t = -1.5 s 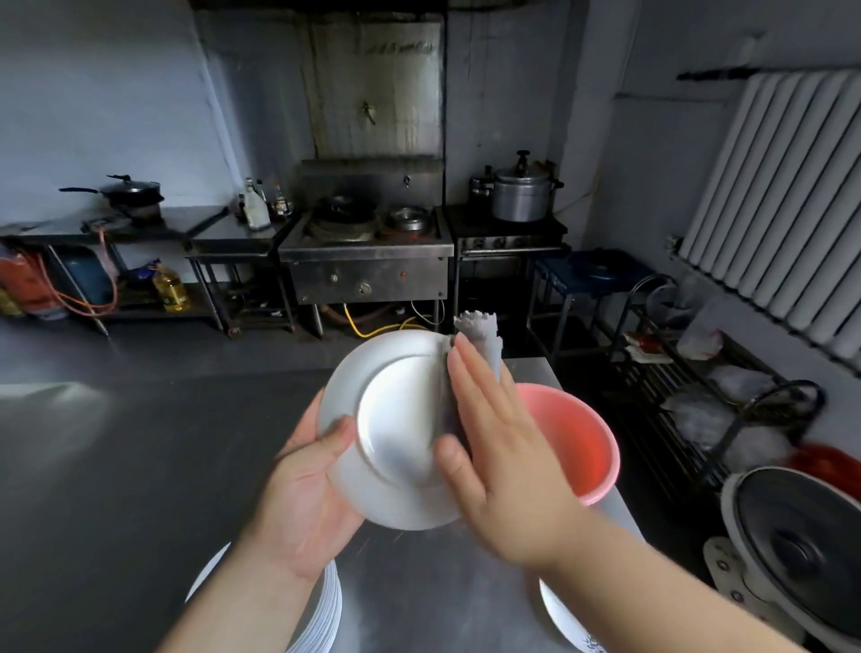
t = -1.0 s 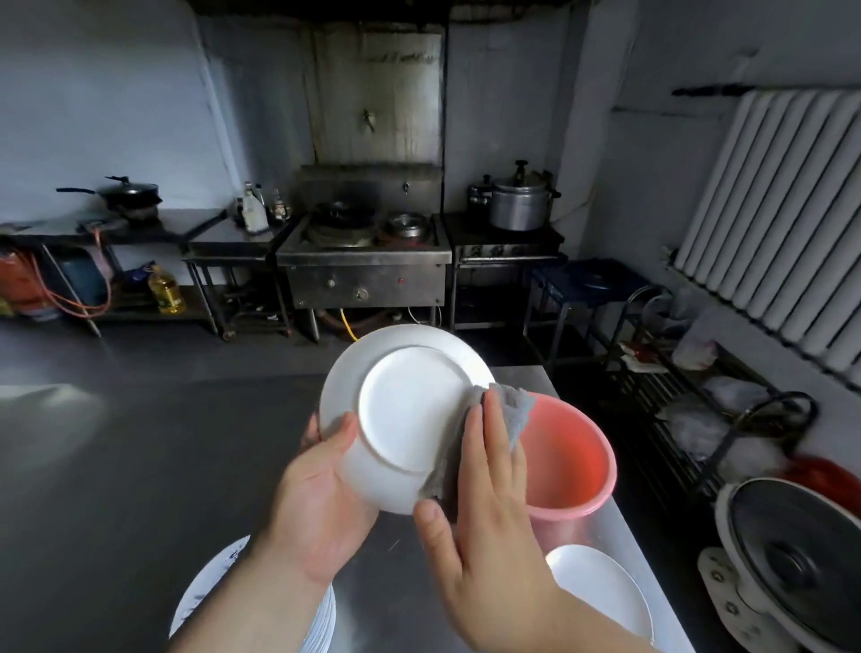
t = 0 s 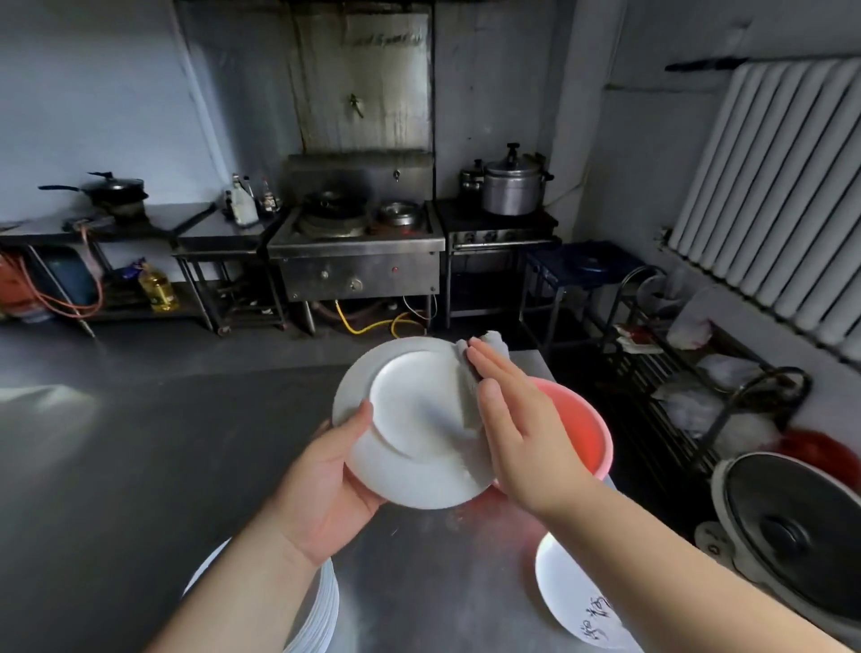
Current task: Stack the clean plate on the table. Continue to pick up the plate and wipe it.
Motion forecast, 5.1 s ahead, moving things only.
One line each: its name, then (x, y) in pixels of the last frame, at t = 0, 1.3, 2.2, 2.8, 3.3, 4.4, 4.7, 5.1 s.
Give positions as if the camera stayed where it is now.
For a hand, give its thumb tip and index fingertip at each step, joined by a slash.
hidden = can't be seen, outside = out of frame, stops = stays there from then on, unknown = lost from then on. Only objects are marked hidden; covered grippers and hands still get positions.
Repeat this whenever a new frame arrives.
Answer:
grey cloth: (474, 364) (645, 441) (736, 633) (674, 632) (668, 634) (352, 610) (347, 624) (345, 565)
white plate with calligraphy: (417, 421) (579, 428) (641, 573) (608, 583) (596, 583) (581, 585) stops
white plate with calligraphy: (218, 576) (218, 576) (218, 576) (218, 576) (218, 576) (272, 590) (278, 590) (298, 514)
left hand: (377, 399)/(402, 382) (531, 422)/(573, 428) (611, 552)/(605, 544) (559, 578)/(549, 559) (550, 577)/(525, 555) (187, 604)/(173, 610) (180, 606)/(156, 639) (213, 554)/(215, 522)
right hand: (483, 380)/(478, 341) (563, 497)/(597, 429) (695, 552)/(701, 613) (673, 592)/(643, 564) (647, 582)/(637, 556) (315, 561)/(342, 566) (326, 554)/(344, 569) (347, 516)/(353, 536)

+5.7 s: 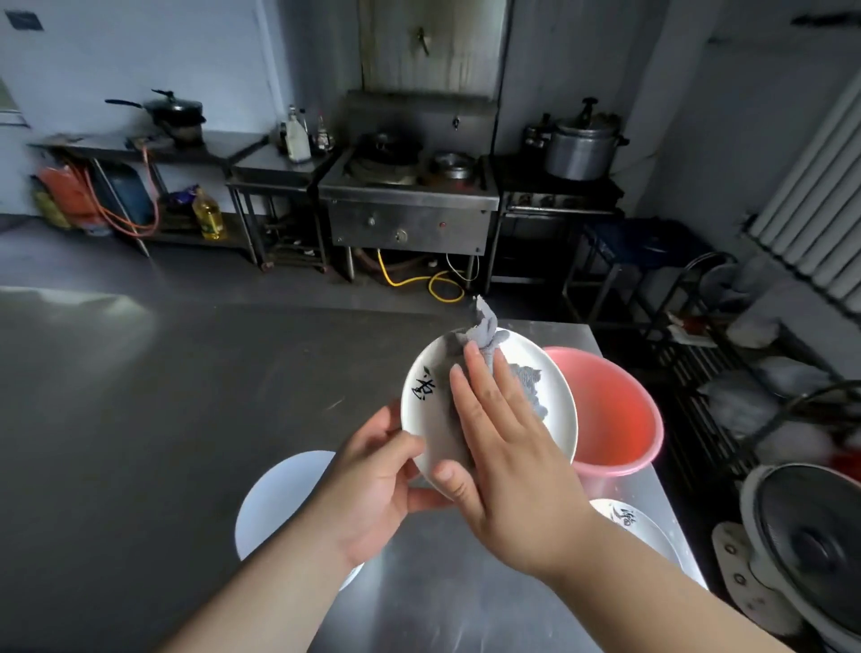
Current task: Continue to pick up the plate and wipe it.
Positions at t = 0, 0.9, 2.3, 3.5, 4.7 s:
grey cloth: (495, 364) (564, 383) (538, 414) (553, 390) (551, 377)
white plate with calligraphy: (490, 411) (561, 426) (492, 399) (504, 369) (506, 354)
left hand: (427, 445)/(446, 415) (501, 462)/(514, 413) (448, 436)/(451, 386) (454, 413)/(457, 362) (485, 392)/(499, 353)
right hand: (436, 453)/(460, 369) (543, 511)/(531, 398) (515, 513)/(516, 408) (531, 434)/(553, 364) (535, 409)/(553, 347)

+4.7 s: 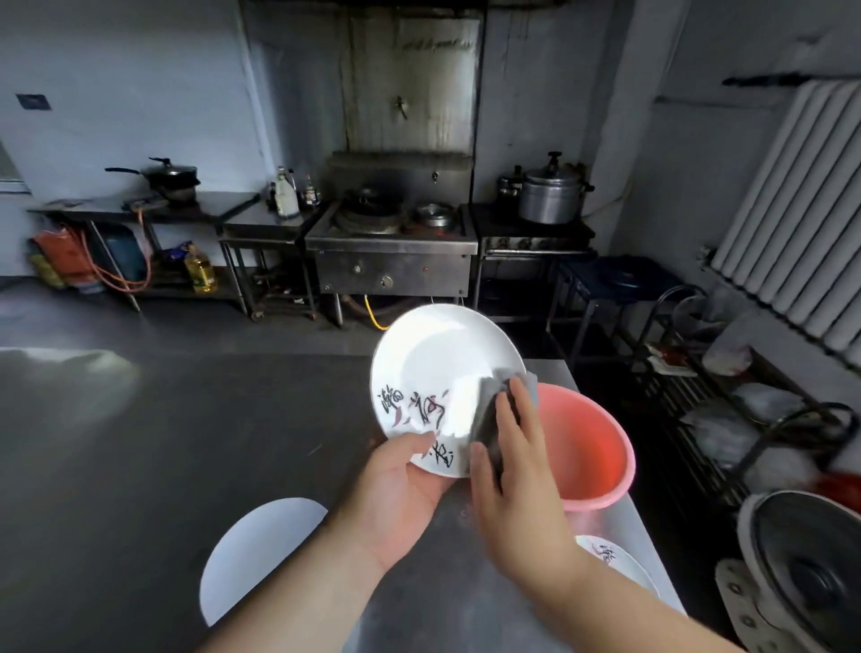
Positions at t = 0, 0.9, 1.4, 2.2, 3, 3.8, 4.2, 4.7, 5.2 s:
grey cloth: (492, 411) (492, 371) (511, 381) (520, 393) (531, 409) (499, 334) (509, 337) (509, 352) (513, 321)
white plate with calligraphy: (448, 390) (439, 379) (450, 396) (451, 411) (458, 417) (470, 411) (455, 400) (437, 375) (446, 390)
left hand: (431, 428)/(446, 390) (416, 407)/(432, 371) (440, 443)/(457, 394) (423, 445)/(451, 404) (399, 407)/(440, 412) (435, 382)/(462, 365) (417, 377)/(443, 360) (388, 353)/(416, 337) (400, 368)/(429, 337)
right hand: (478, 442)/(494, 382) (497, 409)/(478, 400) (484, 408)/(485, 396) (495, 419)/(516, 373) (550, 404)/(512, 389) (459, 432)/(476, 342) (453, 423)/(480, 338) (455, 448)/(476, 364) (492, 364)/(500, 310)

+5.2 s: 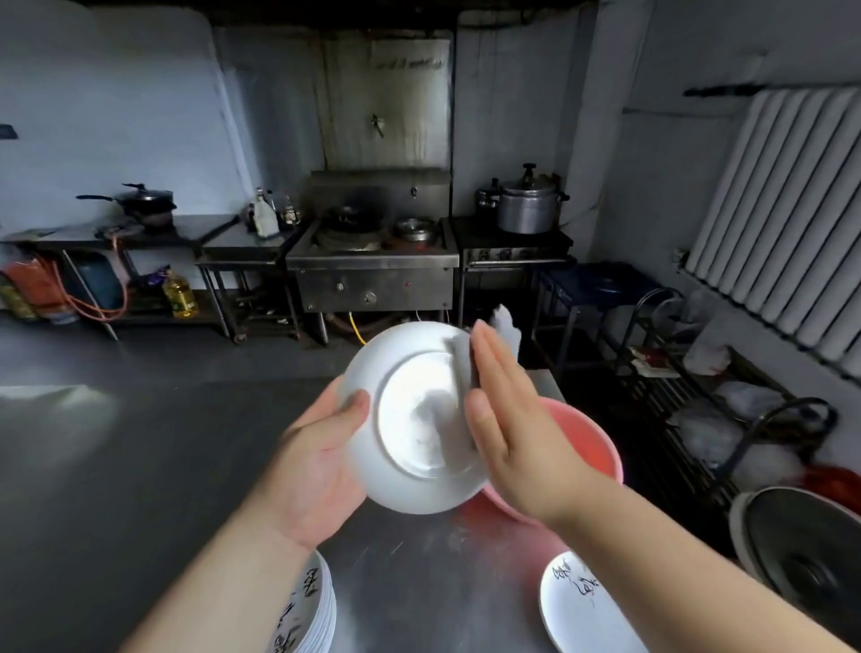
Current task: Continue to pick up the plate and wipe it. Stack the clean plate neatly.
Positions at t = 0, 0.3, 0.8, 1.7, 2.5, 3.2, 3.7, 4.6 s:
grey cloth: (484, 343) (475, 320) (477, 403) (492, 377) (546, 390) (722, 574) outside outside
white plate with calligraphy: (421, 417) (416, 417) (404, 403) (420, 393) (489, 388) (671, 483) (675, 595) (620, 603)
left hand: (372, 397)/(402, 364) (369, 393)/(390, 363) (351, 389)/(372, 362) (370, 386)/(414, 370) (423, 381)/(472, 375) (579, 459)/(610, 461) (600, 555)/(595, 559) (553, 595)/(532, 591)
right hand: (465, 390)/(472, 332) (458, 363)/(466, 312) (454, 437)/(487, 372) (469, 414)/(494, 345) (489, 438)/(526, 368) (688, 448)/(710, 502) (719, 573)/(699, 627) (651, 609)/(648, 595)

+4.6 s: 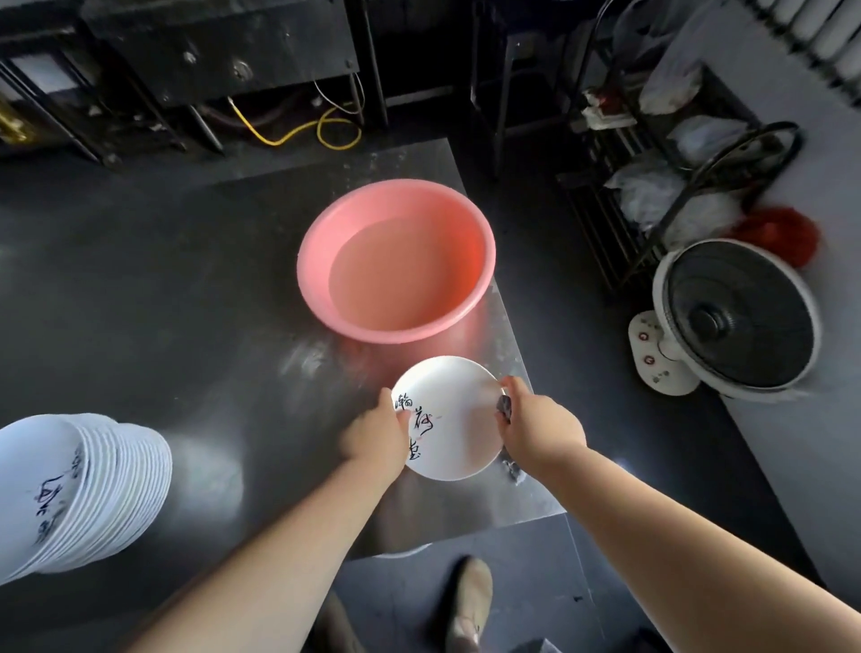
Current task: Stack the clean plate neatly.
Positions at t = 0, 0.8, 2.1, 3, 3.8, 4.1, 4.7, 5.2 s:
grey cloth: (510, 451) (268, 366) (71, 401) outside outside outside outside outside
white plate with calligraphy: (448, 417) (291, 503) stops
white plate with calligraphy: (20, 491) (20, 491) (16, 420) (65, 345) (85, 319) (81, 322) (58, 328) (23, 303)
left hand: (404, 406)/(386, 405) (105, 422)/(99, 403) outside outside outside outside outside outside
right hand: (502, 405)/(505, 390) (226, 384)/(273, 348) (72, 410)/(70, 400) outside outside outside outside outside/(25, 294)

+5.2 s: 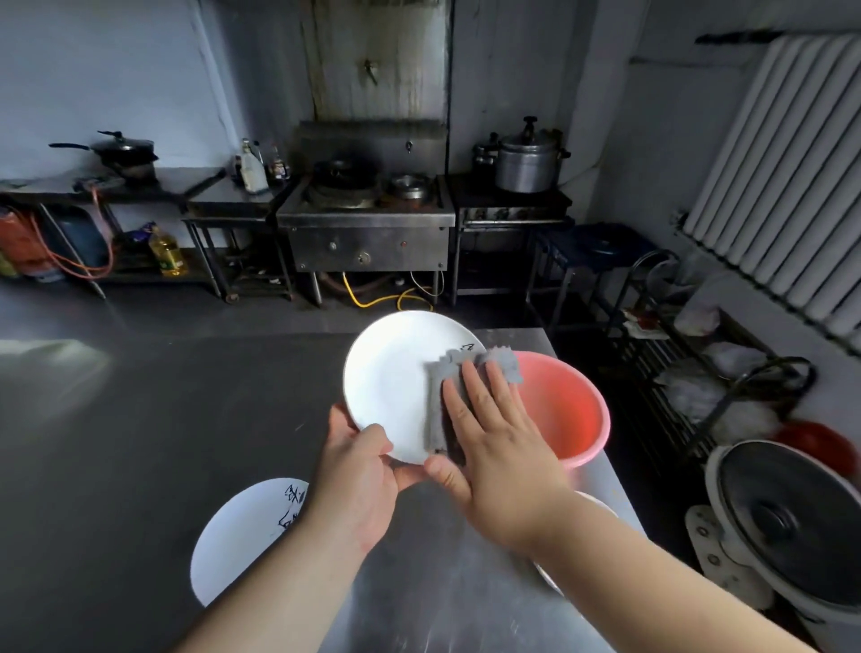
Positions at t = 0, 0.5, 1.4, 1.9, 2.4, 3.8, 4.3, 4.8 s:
grey cloth: (463, 384) (438, 354) (476, 377) (482, 384) (476, 403) (496, 387) (535, 455) (525, 392)
white plate with calligraphy: (420, 388) (459, 445) (413, 380) (429, 360) (417, 397) (448, 363) (449, 442) (455, 406)
left hand: (388, 446)/(385, 388) (388, 457)/(420, 403) (342, 387)/(352, 353) (375, 384)/(366, 352) (345, 383)/(374, 387) (404, 380)/(415, 358) (402, 411)/(415, 425) (412, 397)/(440, 415)
right hand: (426, 454)/(451, 382) (448, 360)/(429, 333) (475, 373)/(489, 382) (487, 376)/(486, 384) (479, 383)/(488, 407) (489, 381)/(498, 390) (509, 415)/(504, 447) (536, 366)/(497, 399)

